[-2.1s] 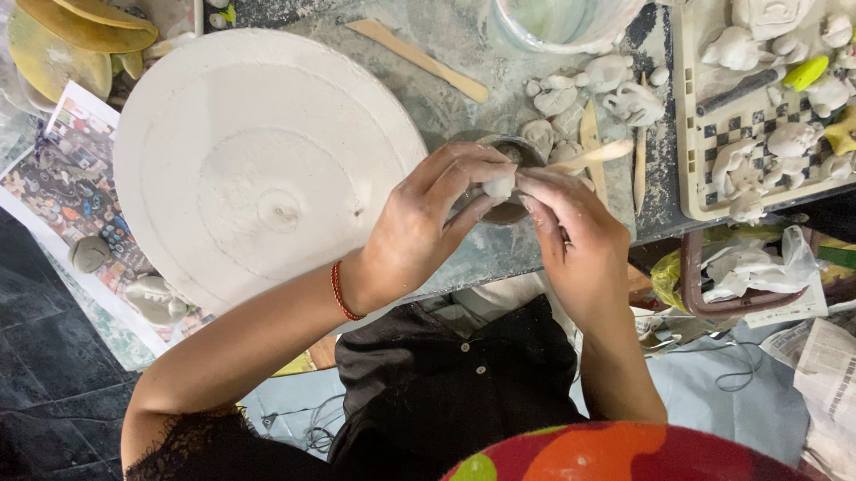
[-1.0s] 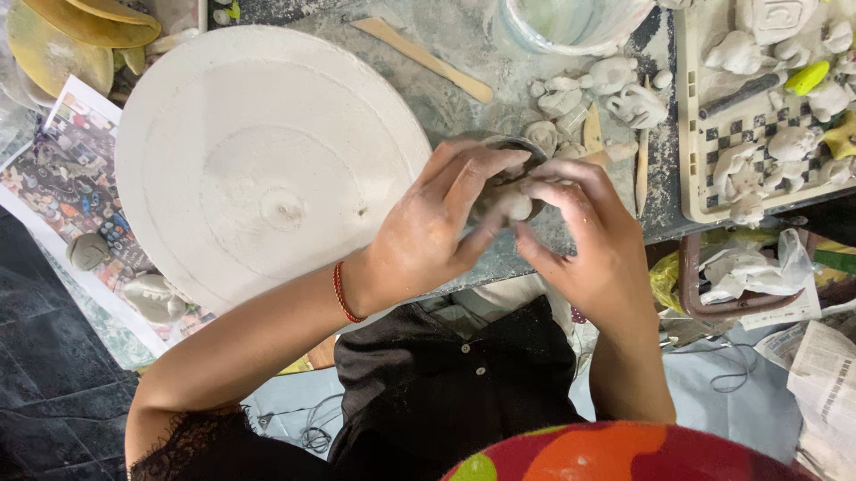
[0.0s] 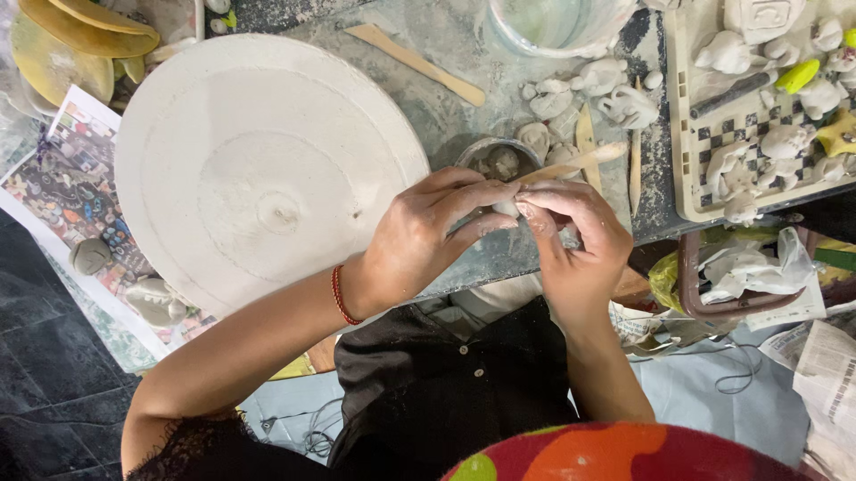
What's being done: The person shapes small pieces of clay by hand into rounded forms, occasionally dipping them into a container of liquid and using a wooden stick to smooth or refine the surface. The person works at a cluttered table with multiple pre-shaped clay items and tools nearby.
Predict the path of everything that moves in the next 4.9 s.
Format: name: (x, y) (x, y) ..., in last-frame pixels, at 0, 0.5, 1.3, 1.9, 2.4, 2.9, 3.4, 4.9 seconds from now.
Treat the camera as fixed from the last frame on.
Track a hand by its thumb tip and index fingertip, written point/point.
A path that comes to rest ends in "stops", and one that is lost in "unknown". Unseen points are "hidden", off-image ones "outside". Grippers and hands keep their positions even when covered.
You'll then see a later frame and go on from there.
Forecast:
wooden stirring stick: (575, 164) (575, 164) (575, 164) (575, 164) (575, 164) (575, 164) (540, 190) (523, 236)
left hand: (501, 226)/(506, 194) (500, 224)/(502, 190) (514, 249)/(514, 206) (525, 208)/(537, 210) (451, 186)/(455, 167) (497, 228)/(463, 139) stops
right hand: (526, 205)/(531, 194) (521, 204)/(527, 194) (538, 184)/(505, 233) (558, 219)/(529, 224) (501, 187)/(524, 176) (579, 177)/(597, 169) (546, 191)/(555, 184) (527, 235)/(533, 223)

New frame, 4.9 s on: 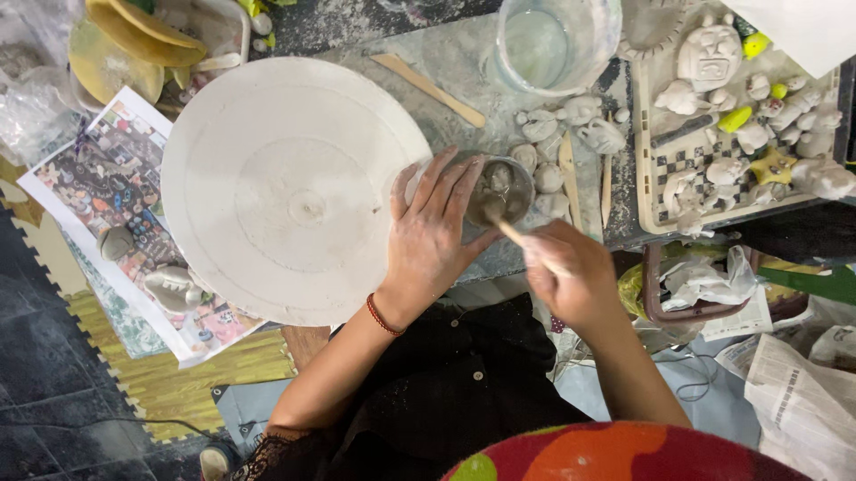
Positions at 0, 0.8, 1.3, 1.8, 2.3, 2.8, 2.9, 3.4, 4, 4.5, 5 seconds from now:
wooden stirring stick: (527, 243) (572, 194) stops
small white clay figurine: hidden hidden hidden hidden hidden (596, 211) (561, 219) (503, 218) stops
left hand: (499, 236)/(476, 159) (508, 244)/(485, 151) (505, 240)/(487, 153) (519, 243)/(489, 153) (512, 218)/(487, 156) (505, 217)/(500, 162) (515, 232)/(512, 177) (489, 234)/(493, 196) (489, 238)/(493, 198) (489, 233)/(491, 195) (491, 237)/(502, 200)
right hand: (527, 244)/(536, 233) (635, 132)/(639, 119) (588, 221)/(611, 210) (636, 176)/(640, 168) (581, 101)/(609, 77) (581, 224)/(631, 210) (549, 236)/(597, 219) (525, 223)/(534, 213) (518, 223)/(518, 200) (524, 206)/(530, 201) (522, 217)/(519, 212)

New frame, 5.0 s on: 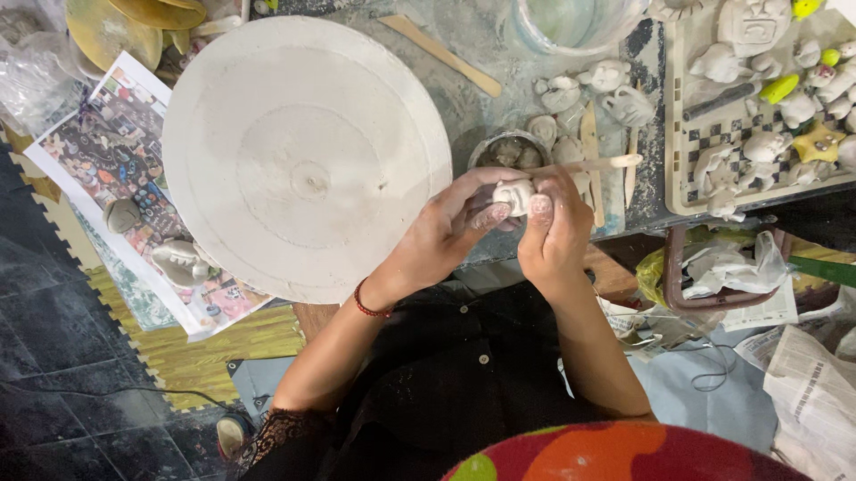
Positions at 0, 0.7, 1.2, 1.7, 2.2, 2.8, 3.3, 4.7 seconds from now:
small white clay figurine: (514, 196) (526, 191) (525, 182) (529, 187) (525, 191) (519, 185) (517, 189) (536, 185)
left hand: (501, 217)/(514, 177) (513, 209)/(516, 186) (522, 208)/(510, 167) (524, 205)/(522, 170) (513, 204)/(513, 167) (509, 203)/(509, 165) (504, 208)/(507, 167) (505, 188)/(510, 158)
right hand: (535, 195)/(532, 190) (544, 195)/(539, 181) (551, 182)/(545, 171) (529, 191)/(535, 178) (529, 187)/(531, 185) (521, 190)/(530, 169) (529, 185)/(531, 172) (541, 196)/(551, 177)

